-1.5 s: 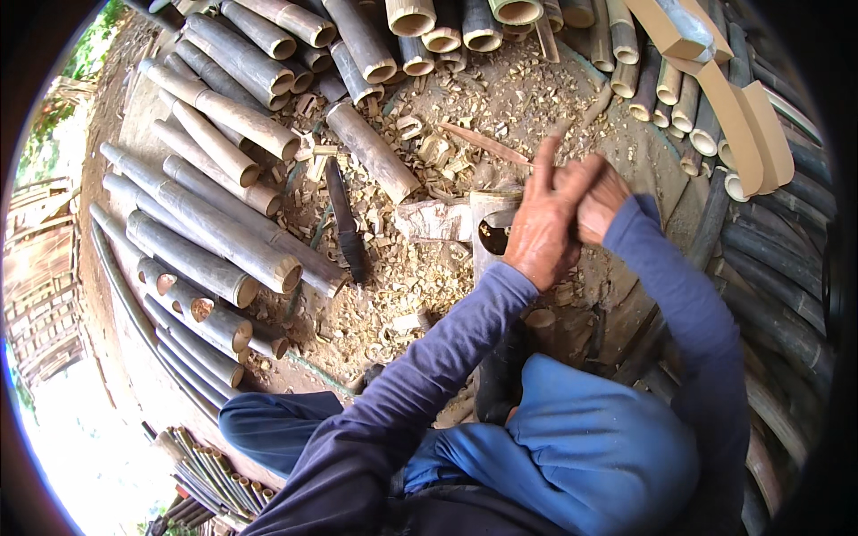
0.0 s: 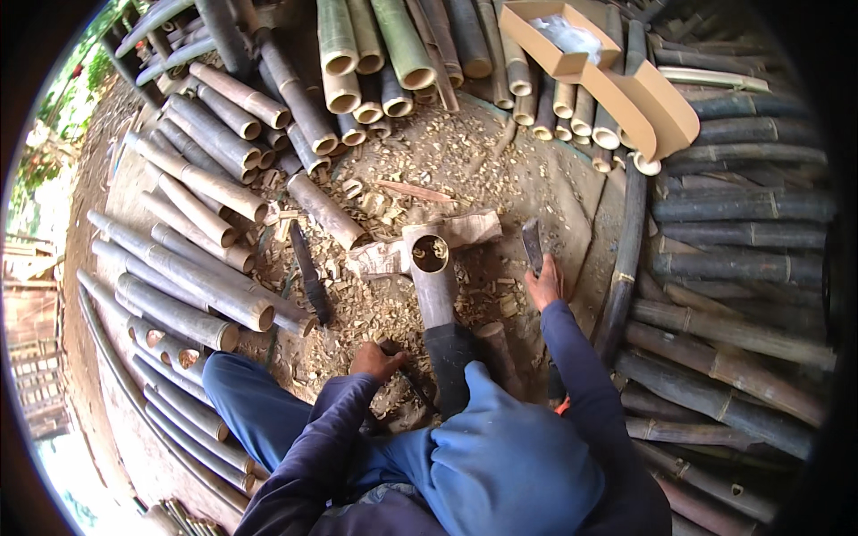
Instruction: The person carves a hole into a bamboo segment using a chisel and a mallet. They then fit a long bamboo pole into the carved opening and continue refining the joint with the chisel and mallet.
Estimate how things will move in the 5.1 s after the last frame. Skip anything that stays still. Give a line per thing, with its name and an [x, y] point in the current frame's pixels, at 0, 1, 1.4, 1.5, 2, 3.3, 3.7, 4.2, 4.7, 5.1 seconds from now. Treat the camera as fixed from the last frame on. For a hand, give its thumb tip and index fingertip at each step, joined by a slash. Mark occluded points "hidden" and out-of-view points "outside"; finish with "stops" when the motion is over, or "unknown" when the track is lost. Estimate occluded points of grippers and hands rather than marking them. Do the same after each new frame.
metal chisel: [410, 375] [448, 182] [480, 287] [481, 284] [468, 267] [457, 211] [450, 219] [374, 239] [380, 247] [385, 253]
wooden club mallet: [499, 356] [518, 344] [561, 321] [560, 323] [589, 304] [545, 217] [521, 209] [387, 165] [355, 242] [363, 244]
left hand: [409, 356]/[388, 362] [464, 205]/[462, 198] [514, 304]/[521, 279] [517, 303]/[523, 280] [505, 280]/[497, 267] [500, 218]/[496, 225] [458, 199]/[465, 198] [341, 212]/[359, 212] [376, 233]/[371, 220] [423, 230]/[414, 214]
right hand: [527, 268]/[540, 256] [511, 380]/[521, 357] [554, 349]/[552, 330] [552, 350]/[548, 336] [568, 339]/[573, 318] [545, 257]/[566, 216] [524, 268]/[548, 209] [427, 245]/[413, 150] [415, 256]/[331, 201] [404, 265]/[341, 205]

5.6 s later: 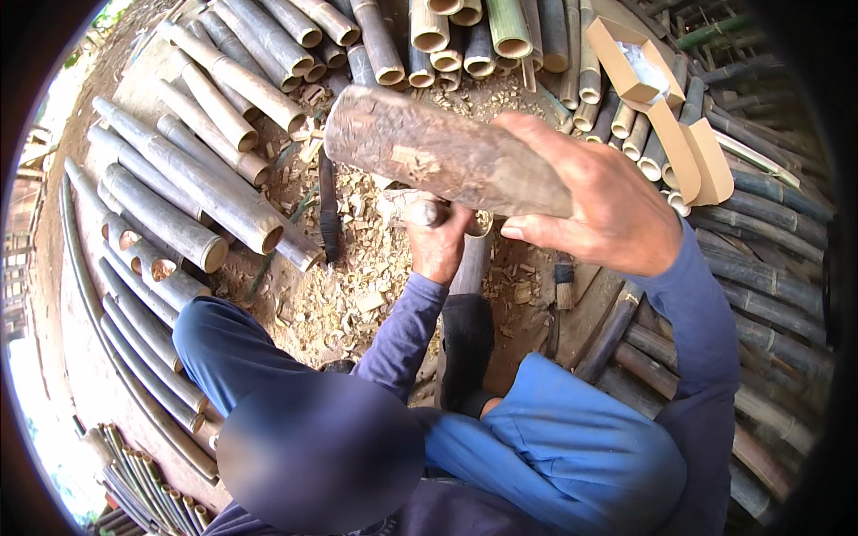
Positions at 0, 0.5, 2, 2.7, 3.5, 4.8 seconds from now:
metal chisel: [432, 213] [430, 217] hidden [405, 319] stops
wooden club mallet: [449, 154] [429, 156] [450, 171] [516, 296] hidden [512, 302]
long grey bamboo pole: [185, 173] [185, 173] [185, 173] [185, 173] [147, 175] outside
left hand: [464, 200]/[464, 197] [446, 201]/[453, 215] [467, 182]/[457, 162] [387, 248]/[392, 237] [196, 164]/[201, 155] unknown
right hand: [522, 224]/[505, 122] [504, 215]/[489, 114] [511, 231]/[502, 137] [527, 294]/[553, 274] [250, 227]/[263, 190] [498, 240]/[501, 177]

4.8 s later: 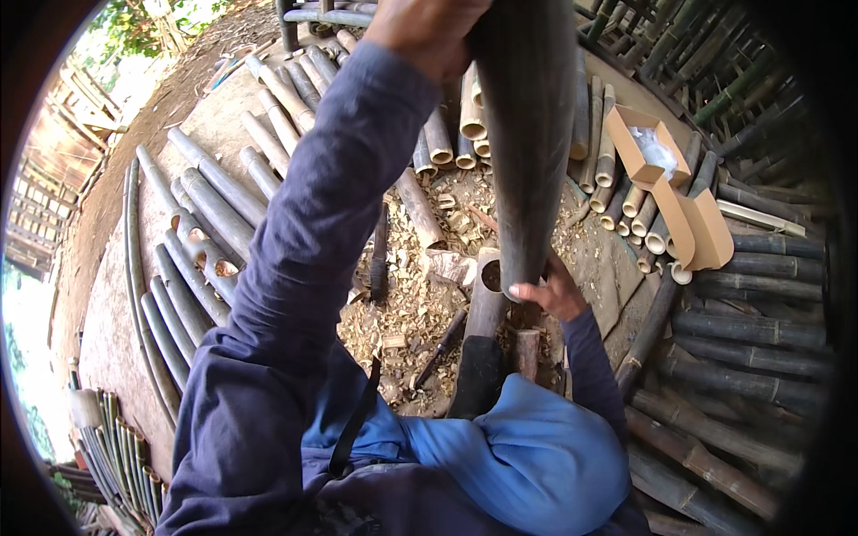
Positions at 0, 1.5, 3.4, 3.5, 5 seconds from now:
long grey bamboo pole: [526, 107] [563, 217] [303, 218] stops
left hand: outside [779, 222]/[757, 200] [341, 231]/[325, 204] [345, 234]/[330, 208] [547, 268]/[561, 216]
right hand: [514, 291]/[522, 243] [506, 311]/[515, 269] [409, 322]/[423, 296] [439, 310]/[452, 291] [548, 267]/[545, 254]

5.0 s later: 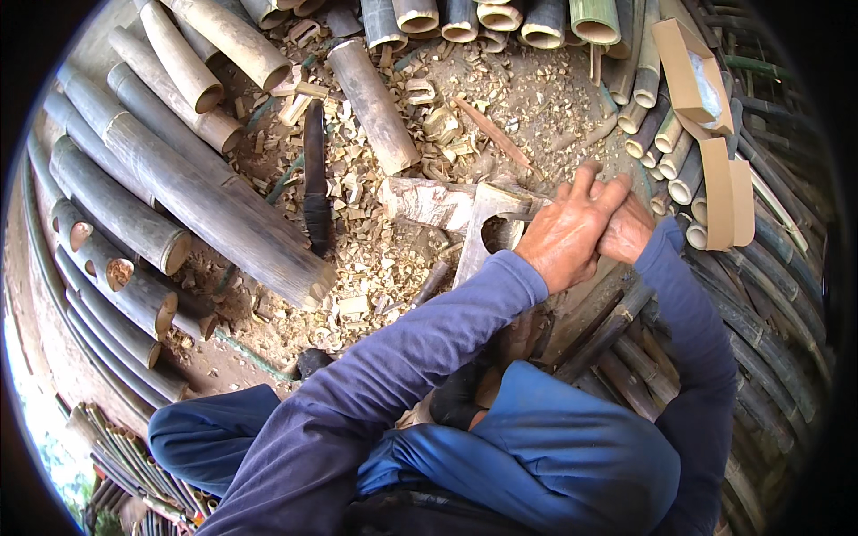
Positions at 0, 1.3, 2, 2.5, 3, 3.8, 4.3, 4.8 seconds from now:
curved carving knife with black-wrapped handle: hidden [542, 326] [538, 334] [484, 337] [492, 296] [516, 320] [536, 267] [536, 248]
left hand: [583, 243]/[623, 179] [533, 333]/[575, 292] [538, 338]/[569, 294] [443, 387]/[434, 327] [439, 345]/[432, 307] [516, 370]/[480, 331] [483, 294]/[458, 275] [525, 279]/[526, 272]
right hand: [574, 222]/[571, 199] [513, 323]/[511, 285] [511, 301]/[504, 282] [512, 295]/[478, 308] [489, 271]/[462, 280] [510, 300]/[498, 296] [510, 230]/[488, 232] [536, 243]/[506, 230]

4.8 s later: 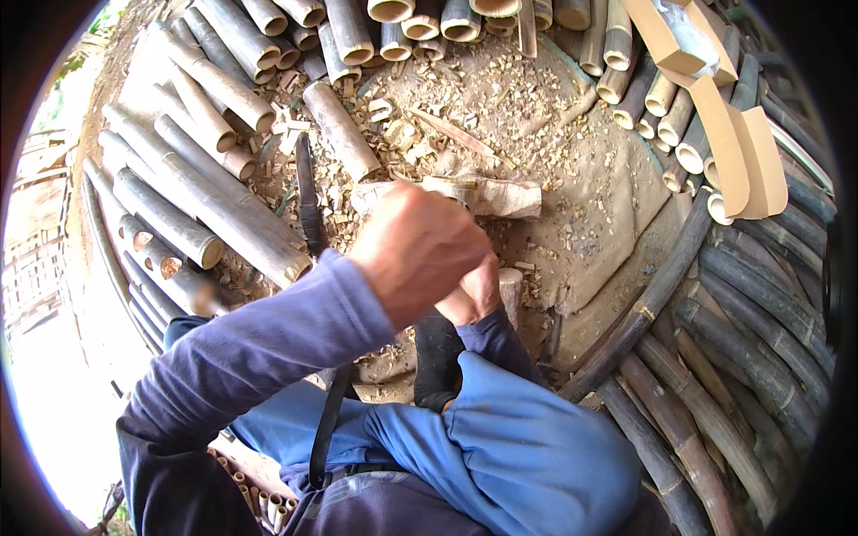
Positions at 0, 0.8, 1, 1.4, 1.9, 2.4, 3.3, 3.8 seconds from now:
curved carving knife with black-wrapped handle: [444, 223] [479, 209] [479, 221] [478, 244] [476, 250] [464, 254] [420, 285] [408, 271]
left hand: [433, 252]/[426, 243] [533, 245]/[573, 182] [513, 200]/[499, 124] [540, 253]/[523, 157] [534, 283]/[539, 201] [443, 329]/[447, 235] [394, 327]/[390, 300] [398, 315]/[381, 299]
right hand: [468, 223]/[431, 213] [521, 215]/[526, 195] [504, 196]/[497, 170] [529, 245]/[512, 221] [516, 277]/[503, 250] [443, 282]/[425, 263] [435, 261]/[420, 281] [421, 241]/[409, 259]

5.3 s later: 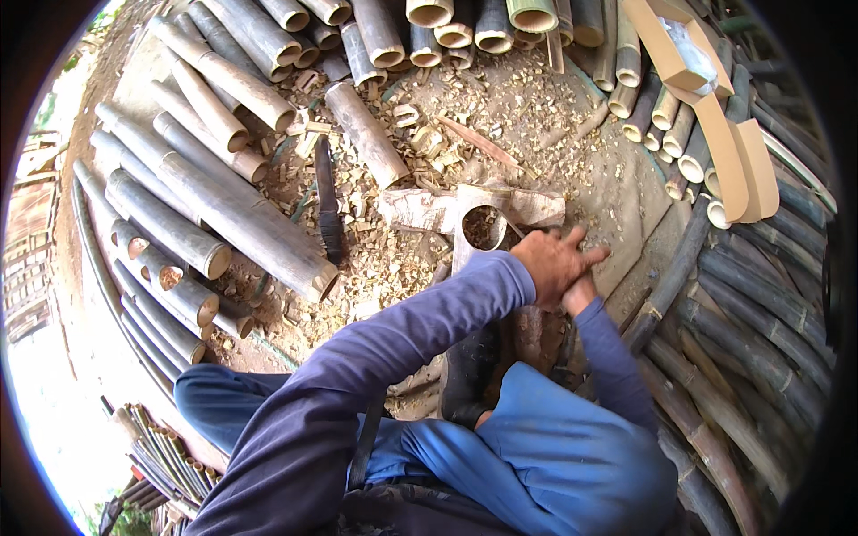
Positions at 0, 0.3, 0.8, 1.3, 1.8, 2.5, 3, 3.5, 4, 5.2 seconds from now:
curved carving knife with black-wrapped handle: [516, 233] [501, 213] [519, 250] [514, 252] [500, 233] [424, 237] [517, 296] [573, 242] [580, 254] [580, 254]
long grey bamboo pole: [212, 204] [212, 204] [212, 204] [212, 204] [212, 204] [212, 204] [212, 204] [212, 204] [176, 190] [251, 21]
left hand: [549, 290]/[597, 254] [558, 241]/[599, 180] [572, 247]/[563, 159] [571, 266]/[570, 186] [519, 330]/[547, 242] [371, 265]/[375, 241] [503, 366]/[482, 318] [168, 172]/[174, 166] [130, 222]/[136, 218] [104, 66]/[189, 0]
right hand: [530, 239]/[532, 223] [548, 216]/[547, 194] [557, 237]/[543, 215] [550, 261]/[536, 236] [505, 287]/[482, 273] [446, 234]/[427, 245] [503, 267]/[509, 289] [568, 200]/[593, 201] [309, 279]/[339, 227] [488, 282]/[508, 209]

